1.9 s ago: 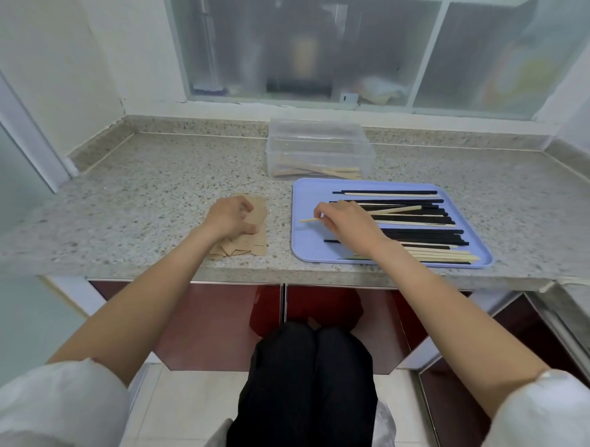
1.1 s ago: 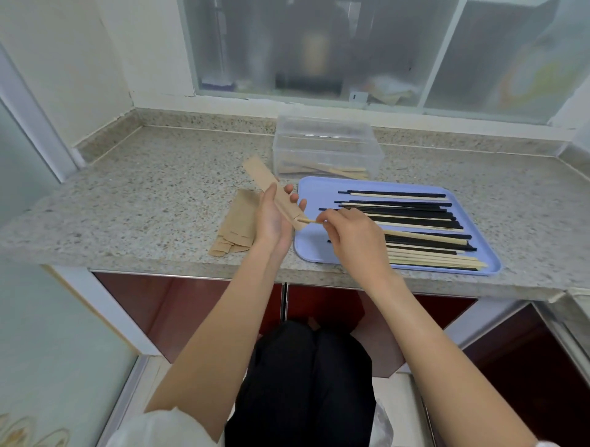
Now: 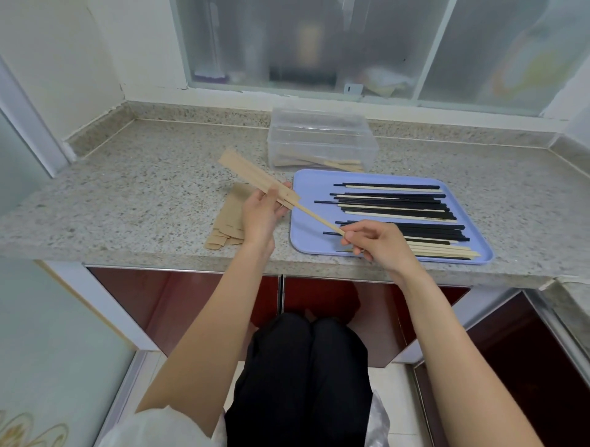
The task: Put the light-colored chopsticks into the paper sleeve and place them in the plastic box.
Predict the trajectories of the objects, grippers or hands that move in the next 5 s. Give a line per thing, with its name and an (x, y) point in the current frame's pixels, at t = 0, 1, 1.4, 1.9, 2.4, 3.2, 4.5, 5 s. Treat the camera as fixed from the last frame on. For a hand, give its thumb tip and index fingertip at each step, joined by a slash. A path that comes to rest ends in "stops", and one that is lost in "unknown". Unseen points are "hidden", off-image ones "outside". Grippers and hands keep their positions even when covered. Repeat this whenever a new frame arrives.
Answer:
brown paper sleeve: (259, 178) (301, 193) (299, 196) (283, 198) (267, 199) (250, 207) (254, 215) (265, 197)
light wooden chopstick: (304, 209) (322, 233) (323, 230) (315, 225) (306, 218) (295, 221) (311, 234) (307, 216)
light wooden chopstick: hidden (403, 241) (396, 233) (385, 226) (382, 218) (369, 224) (332, 243) (311, 216)
left hand: (274, 187)/(282, 184) (311, 201)/(308, 201) (314, 206)/(307, 201) (301, 207)/(295, 204) (289, 206)/(281, 202) (275, 211)/(277, 206) (288, 232)/(286, 225) (303, 214)/(298, 210)
right hand: (347, 235)/(340, 232) (378, 235)/(374, 232) (381, 221)/(374, 224) (367, 213)/(365, 215) (355, 215)/(351, 213) (350, 225)/(333, 218) (411, 266)/(400, 253) (352, 254)/(352, 217)

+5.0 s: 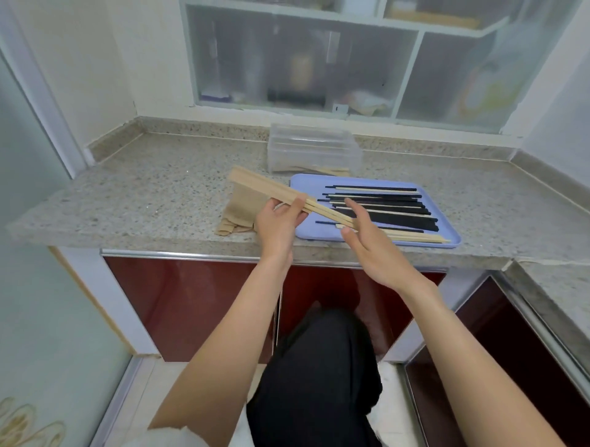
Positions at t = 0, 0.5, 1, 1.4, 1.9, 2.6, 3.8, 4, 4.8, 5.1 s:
brown paper sleeve: (269, 188) (323, 131) (301, 168) (301, 168) (301, 168) (301, 168) hidden hidden hidden hidden
brown paper sleeve: hidden hidden hidden hidden (251, 203) (247, 205) (280, 180) (283, 184) (285, 172) (288, 170)
light wooden chopstick: (304, 204) (349, 137) (319, 169) (319, 169) (319, 169) (319, 169) hidden hidden hidden hidden
light wooden chopstick: (308, 202) (350, 134) (319, 166) (319, 166) (319, 166) (319, 166) hidden hidden hidden hidden
light wooden chopstick: hidden hidden hidden (385, 227) (386, 229) (366, 201) (375, 211) (379, 212) (319, 203) (318, 200)
left hand: (302, 196)/(298, 195) (297, 130)/(300, 132) (289, 159)/(293, 148) (288, 164)/(293, 159) (273, 219)/(262, 208) (262, 218)/(252, 198) (285, 184)/(291, 188) (287, 187)/(295, 192) (307, 185)/(307, 183) (306, 182)/(307, 182)
right hand: (342, 224)/(342, 198) (382, 139)/(377, 136) (338, 143)/(338, 140) (350, 204)/(350, 208) (350, 223)/(346, 223) (328, 196)/(318, 192) (339, 207)/(326, 202) (343, 208)/(330, 205) (326, 202)/(321, 207) (320, 196)/(326, 196)

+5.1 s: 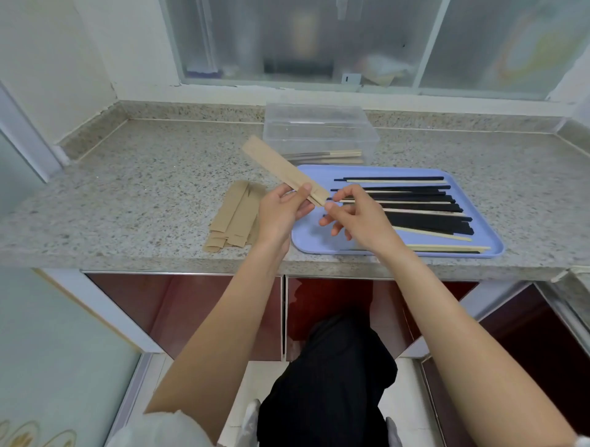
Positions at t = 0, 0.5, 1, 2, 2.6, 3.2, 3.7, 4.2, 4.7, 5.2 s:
brown paper sleeve: (286, 170) (251, 151) (276, 155) (296, 128) (278, 134) (291, 136) (292, 143) (280, 147) (284, 147) (329, 96)
light wooden chopstick: (324, 206) (304, 175) (306, 171) (324, 152) (308, 159) (323, 160) (325, 162) (317, 158) (320, 157) (360, 106)
light wooden chopstick: (407, 230) (407, 230) (407, 230) (405, 226) (406, 179) (410, 172) (376, 177) (344, 159) (325, 152) (362, 103)
left hand: (308, 185)/(310, 184) (276, 160)/(278, 158) (300, 162)/(302, 160) (315, 139)/(319, 143) (302, 148)/(305, 145) (317, 148)/(322, 147) (317, 149)/(321, 150) (306, 148)/(308, 152) (310, 146)/(312, 150) (306, 118)/(312, 130)
right hand: (327, 203)/(334, 202) (364, 198)/(356, 195) (342, 185)/(336, 183) (379, 220)/(378, 223) (381, 162)/(377, 164) (371, 163)/(370, 167) (366, 164)/(360, 163) (384, 181)/(413, 152) (356, 175)/(384, 140) (406, 115)/(401, 117)

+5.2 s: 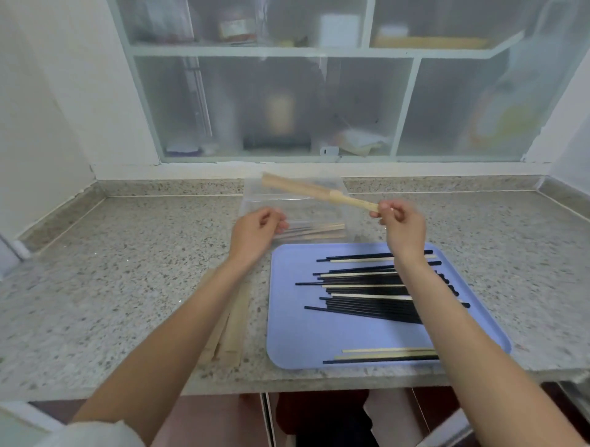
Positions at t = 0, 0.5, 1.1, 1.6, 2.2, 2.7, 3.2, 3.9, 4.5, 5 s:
brown paper sleeve: (301, 188) (284, 234) (284, 234) (284, 234) hidden hidden hidden hidden hidden hidden
brown paper sleeve: hidden hidden hidden (234, 320) (232, 299) (243, 289) (242, 282) (231, 267) (265, 281) (254, 284)
light wooden chopstick: (334, 196) (307, 233) (307, 233) (307, 233) hidden hidden hidden hidden hidden hidden
light wooden chopstick: (336, 194) (307, 231) (307, 231) (307, 231) hidden hidden hidden hidden hidden hidden
light wooden chopstick: (415, 349) (415, 349) (416, 344) (373, 302) (364, 309) (353, 326) (350, 344) (292, 291) (293, 294) (288, 306)
left hand: (279, 209)/(287, 220) (264, 235)/(267, 221) (248, 310)/(245, 290) (253, 321)/(236, 297) (224, 299)/(227, 291) (233, 273)/(260, 278) (231, 269)/(264, 261) (260, 276)/(261, 271) (293, 290)/(295, 288) (277, 297)/(282, 295)
right hand: (383, 203)/(378, 204) (329, 201)/(328, 196) (365, 353)/(363, 349) (327, 285)/(328, 281) (301, 302)/(297, 297) (291, 323)/(279, 317) (286, 325)/(281, 317) (339, 321)/(336, 309) (332, 317)/(331, 315) (370, 314)/(366, 312)

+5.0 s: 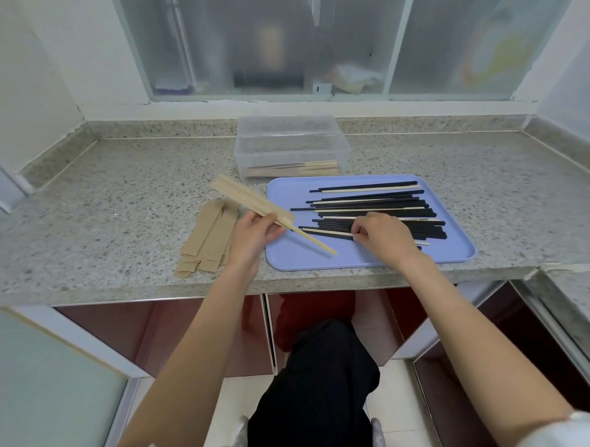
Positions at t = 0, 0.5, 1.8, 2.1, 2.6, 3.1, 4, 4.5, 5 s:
brown paper sleeve: (254, 201) (263, 199) (248, 199) (236, 200) (249, 183) (299, 142) (274, 168) (274, 168) hidden
brown paper sleeve: hidden hidden hidden hidden hidden hidden (219, 244) (222, 233) (226, 233)
light wooden chopstick: (284, 223) (293, 226) (287, 214) (273, 207) (283, 197) (321, 140) (296, 166) (296, 166) hidden
light wooden chopstick: (366, 236) (367, 240) (326, 222) (305, 209) (292, 197) (323, 137) (296, 164) (296, 164) hidden
light wooden chopstick: hidden hidden hidden hidden hidden hidden (372, 197) (361, 189) (358, 221)
left hand: (274, 214)/(279, 211) (283, 214)/(283, 210) (270, 204)/(272, 204) (259, 203)/(261, 203) (269, 189)/(272, 192) (262, 142)/(269, 141) (232, 212)/(235, 198) (235, 229)/(218, 213) (238, 239)/(225, 209)
right hand: (357, 230)/(354, 230) (356, 237)/(362, 243) (345, 221)/(334, 208) (355, 231)/(372, 200) (339, 210)/(336, 198) (368, 122)/(359, 127) (333, 201)/(335, 202) (332, 190)/(318, 185) (314, 223)/(301, 217)

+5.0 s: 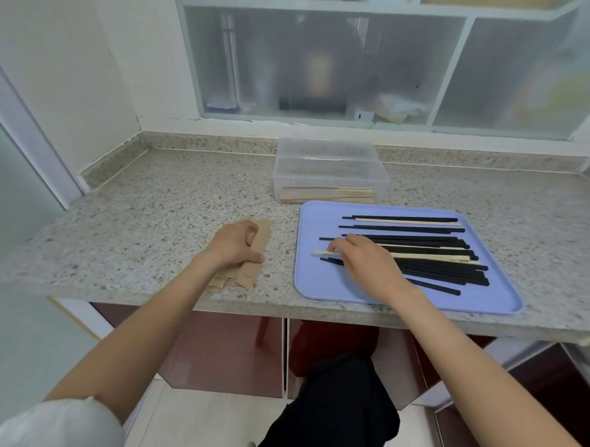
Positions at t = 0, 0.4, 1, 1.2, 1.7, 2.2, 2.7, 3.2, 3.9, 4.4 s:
brown paper sleeve: (255, 252) (277, 220) (299, 207) (299, 207) (300, 204) (301, 203) (310, 198) (293, 203) (299, 201) (309, 197)
light wooden chopstick: (392, 255) (381, 265) (400, 255) (402, 254) (408, 255) (408, 261) (347, 237) (330, 236) (328, 230) (331, 226)
left hand: (267, 258)/(257, 227) (272, 204)/(277, 211) (288, 199)/(291, 198) (291, 203)/(294, 200) (311, 214)/(311, 203) (312, 208)/(314, 199) (330, 213)/(327, 199) (317, 216)/(320, 210) (320, 215)/(299, 205) (328, 211)/(306, 201)
right hand: (345, 252)/(332, 245) (338, 245)/(332, 242) (348, 248)/(339, 246) (356, 249)/(343, 246) (359, 243)/(348, 239) (355, 239)/(351, 238) (352, 241)/(355, 240) (353, 249)/(357, 247) (370, 254)/(364, 250) (374, 269)/(367, 272)

